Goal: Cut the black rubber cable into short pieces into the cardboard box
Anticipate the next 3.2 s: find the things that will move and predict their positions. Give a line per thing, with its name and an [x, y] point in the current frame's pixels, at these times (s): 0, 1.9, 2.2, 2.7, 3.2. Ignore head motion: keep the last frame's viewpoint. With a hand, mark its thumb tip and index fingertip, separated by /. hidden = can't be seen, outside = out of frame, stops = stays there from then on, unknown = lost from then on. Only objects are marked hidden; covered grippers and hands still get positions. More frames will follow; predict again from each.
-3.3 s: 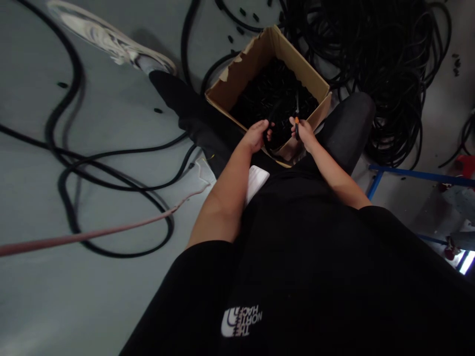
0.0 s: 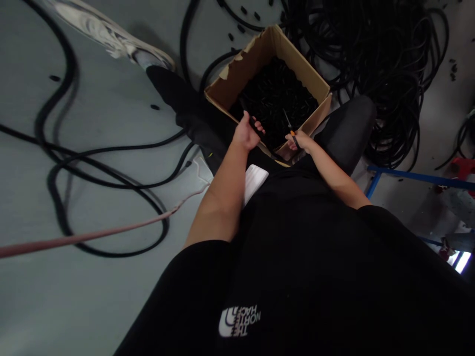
black rubber cable: [256, 130] [254, 130] [263, 133] [266, 139] [260, 144]
left hand: [258, 98]/[256, 116] [251, 101]/[251, 117] [268, 109]/[266, 120] [275, 122]/[270, 122] [272, 127]/[268, 127]

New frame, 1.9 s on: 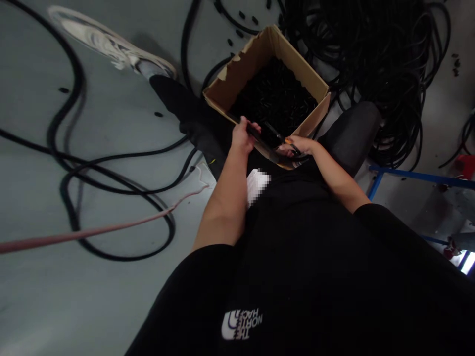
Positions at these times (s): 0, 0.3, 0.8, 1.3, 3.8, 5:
black rubber cable: [255, 134] [263, 137] [266, 143] [260, 148] stops
left hand: [250, 106]/[250, 122] [267, 113]/[266, 124] [274, 126]/[270, 126] [272, 131]/[267, 131] [276, 129]/[266, 133] [275, 128]/[265, 134]

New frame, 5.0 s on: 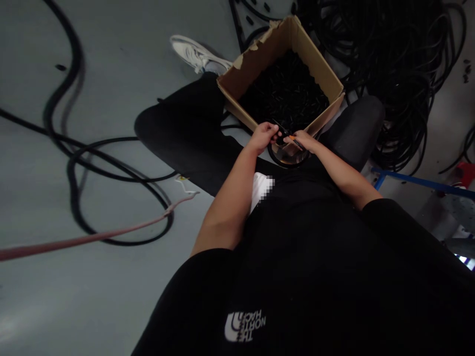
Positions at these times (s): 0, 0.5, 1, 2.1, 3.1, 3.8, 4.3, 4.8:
orange-handled scissors: [289, 136] [291, 137] [294, 120] [292, 132] stops
black rubber cable: [271, 143] [270, 144] [281, 147] [267, 142] stops
left hand: [285, 125]/[274, 130] [279, 126]/[273, 130] [294, 135]/[282, 137] [282, 123]/[275, 126] [283, 122]/[275, 128] [276, 122]/[275, 129] [276, 128]/[275, 132] [276, 128]/[276, 132]
right hand: [277, 140]/[291, 142] [283, 144]/[292, 143] [274, 133]/[287, 131] [276, 138]/[289, 136] [277, 137]/[291, 138] unknown

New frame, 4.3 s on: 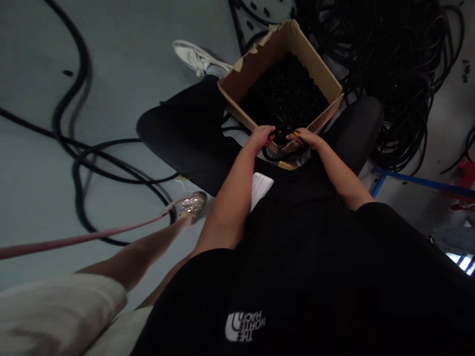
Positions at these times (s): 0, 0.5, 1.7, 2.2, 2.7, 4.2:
orange-handled scissors: [292, 133] [291, 134] [291, 135] [290, 134] [283, 134] [271, 147]
left hand: [276, 129]/[275, 133] [276, 129]/[275, 133] [280, 122]/[275, 129] [283, 125]/[273, 129] [287, 124]/[277, 130] [266, 140]/[269, 136]
right hand: [283, 138]/[292, 139] [284, 140]/[293, 141] [283, 141]/[291, 141] [282, 141]/[290, 141] [276, 146]/[281, 141] [266, 155]/[269, 146]

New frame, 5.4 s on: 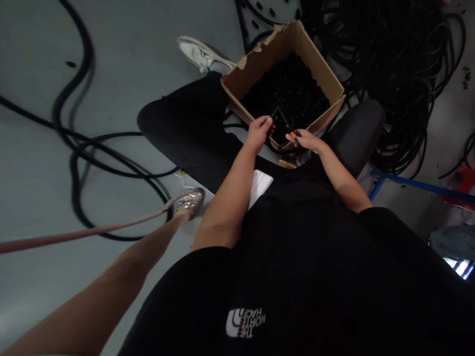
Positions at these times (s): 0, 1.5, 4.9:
left hand: [281, 113]/[275, 121] [284, 124]/[276, 130] [289, 128]/[275, 126]

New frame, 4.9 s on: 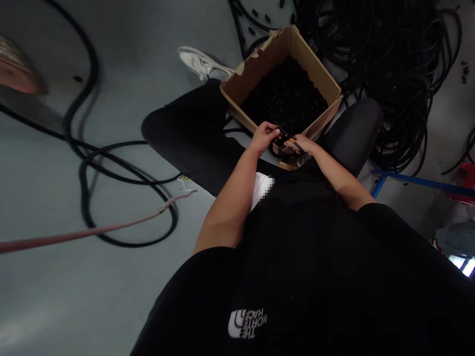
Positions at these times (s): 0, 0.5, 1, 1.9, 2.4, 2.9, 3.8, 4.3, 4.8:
orange-handled scissors: [290, 139] [291, 141] [290, 138] [289, 134] [292, 136] [288, 133] [365, 125] [318, 147] [308, 121]
black rubber cable: [272, 145] [273, 147] [270, 145] [269, 145] [272, 147] [276, 135] [285, 106] [272, 113] [274, 99]
left hand: [288, 130]/[274, 129] [289, 134]/[279, 133] [282, 130]/[274, 131] [278, 126]/[272, 131] [283, 128]/[275, 132] [277, 111]/[265, 122] [248, 83]/[254, 97] [273, 88]/[270, 99] [287, 92]/[288, 110]
right hand: [281, 146]/[290, 144] [278, 148]/[290, 149] [272, 138]/[290, 144] [278, 141]/[291, 143] [281, 142]/[292, 143] [271, 143]/[283, 141] [364, 125]/[367, 118] [315, 150]/[314, 146] [295, 129]/[306, 125]

